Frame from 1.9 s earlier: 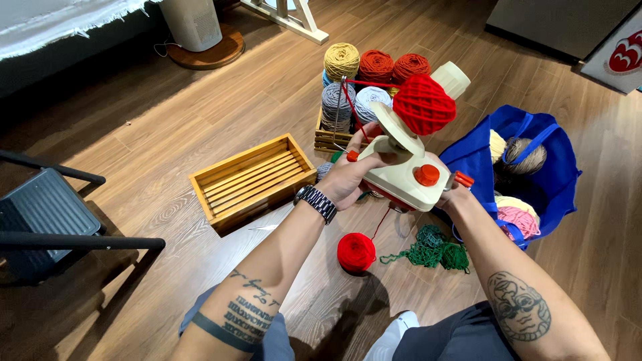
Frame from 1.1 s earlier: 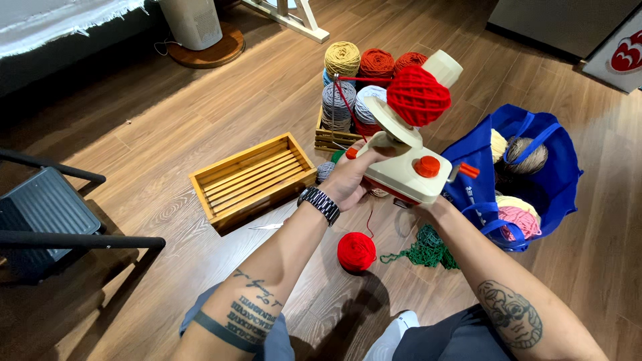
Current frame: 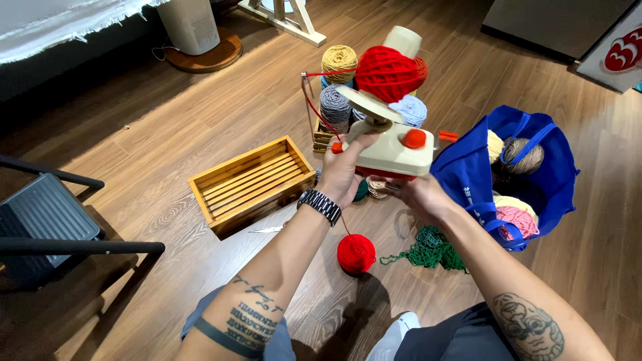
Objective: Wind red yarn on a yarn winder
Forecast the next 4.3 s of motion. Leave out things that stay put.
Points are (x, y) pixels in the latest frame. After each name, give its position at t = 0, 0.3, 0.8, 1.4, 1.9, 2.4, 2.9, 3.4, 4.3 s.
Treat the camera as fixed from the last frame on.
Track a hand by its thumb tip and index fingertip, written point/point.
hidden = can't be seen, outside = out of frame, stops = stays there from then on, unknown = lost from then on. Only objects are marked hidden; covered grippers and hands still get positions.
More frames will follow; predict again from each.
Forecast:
cream yarn winder with red yarn: (388, 137) (392, 136) (399, 138) (384, 138) (387, 145) (365, 130) (371, 137) (362, 132) (383, 138)
left hand: (377, 136)/(355, 138) (385, 135)/(366, 138) (389, 138)/(382, 133) (378, 138)/(357, 137) (383, 144)/(351, 145) (366, 128)/(339, 132) (373, 137)/(339, 142) (357, 137)/(330, 139) (384, 140)/(361, 146)
right hand: (390, 171)/(386, 156) (357, 190)/(361, 176) (356, 199)/(350, 199) (445, 120)/(423, 146) (449, 119)/(447, 125) (405, 159)/(406, 153) (434, 134)/(438, 122) (413, 161)/(412, 160) (427, 135)/(430, 132)

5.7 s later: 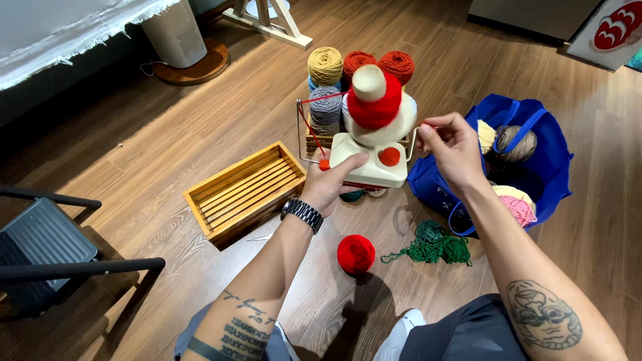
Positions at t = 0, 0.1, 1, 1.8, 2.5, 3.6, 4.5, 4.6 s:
cream yarn winder with red yarn: (370, 151) (367, 149) (366, 151) (365, 155) (364, 151) (365, 155) (366, 158) (358, 157)
right hand: (420, 129)/(425, 122) (421, 132)/(425, 123) (414, 136)/(419, 125) (410, 144)/(415, 134) (397, 158)/(401, 150) (415, 137)/(418, 129) (415, 145)/(419, 136) (413, 150)/(416, 140)

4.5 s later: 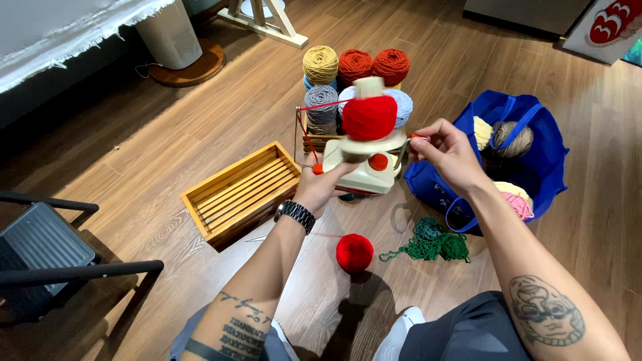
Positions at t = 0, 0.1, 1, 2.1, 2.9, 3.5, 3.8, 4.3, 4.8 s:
cream yarn winder with red yarn: (362, 155) (354, 154) (359, 156) (356, 155) (360, 152) (341, 143) (356, 150) (341, 147) (359, 157)
left hand: (356, 163)/(331, 162) (350, 159)/(325, 159) (353, 160)/(329, 160) (349, 158)/(327, 160) (352, 155)/(331, 158) (340, 144)/(318, 150) (352, 153)/(330, 157) (338, 148)/(316, 152) (354, 161)/(332, 163)
right hand: (410, 142)/(415, 132) (408, 147)/(411, 137) (406, 141)/(412, 131) (401, 143)/(407, 129) (399, 146)/(402, 138) (382, 184)/(379, 180) (396, 152)/(397, 140) (391, 184)/(386, 176) (403, 148)/(405, 138)

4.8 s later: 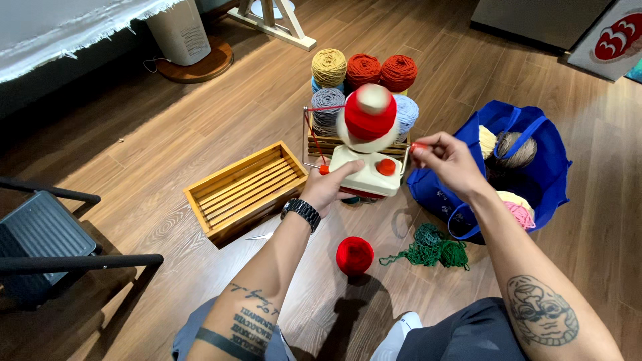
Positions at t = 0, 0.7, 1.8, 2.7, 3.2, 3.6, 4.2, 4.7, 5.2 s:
cream yarn winder with red yarn: (368, 159) (360, 153) (370, 163) (362, 155) (352, 149) (371, 161) (354, 150) (364, 152) (367, 157)
left hand: (364, 163)/(341, 164) (359, 155)/(340, 159) (365, 165)/(343, 165) (359, 156)/(339, 157) (352, 151)/(331, 155) (364, 165)/(340, 165) (354, 151)/(335, 154) (362, 154)/(338, 155) (364, 156)/(340, 146)
right hand: (413, 153)/(415, 143) (398, 176)/(399, 170) (410, 159)/(413, 152) (406, 156)/(407, 149) (396, 197)/(394, 191) (407, 163)/(411, 154) (390, 205)/(388, 197) (363, 188)/(375, 169) (358, 190)/(373, 156)

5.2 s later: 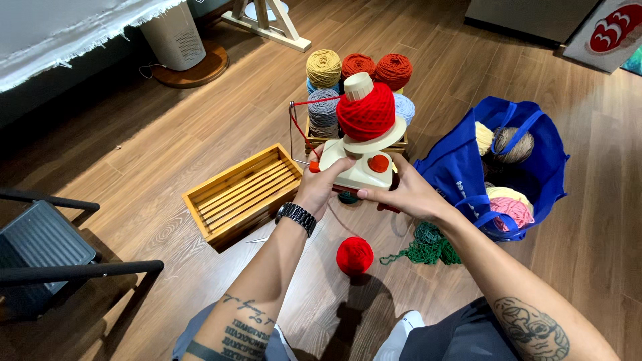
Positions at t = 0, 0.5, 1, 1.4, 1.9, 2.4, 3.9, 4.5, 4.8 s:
cream yarn winder with red yarn: (361, 158) (360, 156) (351, 147) (362, 156) (342, 142) (343, 142) (369, 161) (371, 165) (361, 161)
left hand: (357, 158)/(334, 148) (357, 156)/(343, 139) (349, 150)/(338, 136) (357, 157)/(347, 143) (339, 144)/(334, 137) (344, 143)/(344, 142) (375, 165)/(364, 167) (379, 177)/(358, 160) (370, 171)/(349, 162)
right hand: (353, 192)/(367, 158) (353, 194)/(366, 155) (384, 179)/(381, 180) (411, 139)/(406, 132) (397, 160)/(388, 151) (398, 163)/(388, 154) (395, 154)/(391, 158) (400, 167)/(397, 174) (406, 144)/(404, 148)

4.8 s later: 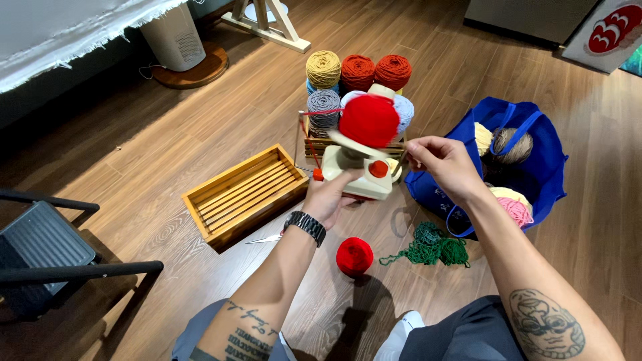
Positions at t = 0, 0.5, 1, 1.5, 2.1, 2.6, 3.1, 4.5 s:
cream yarn winder with red yarn: (361, 161) (338, 148) (354, 157) (341, 146) (336, 148) (344, 152) (350, 154) (327, 146)
left hand: (369, 171)/(349, 162) (345, 151)/(335, 156) (355, 160)/(346, 163) (342, 150)/(337, 150) (340, 153)/(331, 148) (348, 152)/(336, 152) (352, 153)/(339, 154) (333, 145)/(321, 151)
right hand: (406, 145)/(404, 148) (378, 186)/(374, 179) (403, 143)/(409, 131) (375, 194)/(376, 181) (364, 196)/(366, 184) (376, 173)/(380, 158) (397, 146)/(402, 128) (369, 195)/(367, 187)

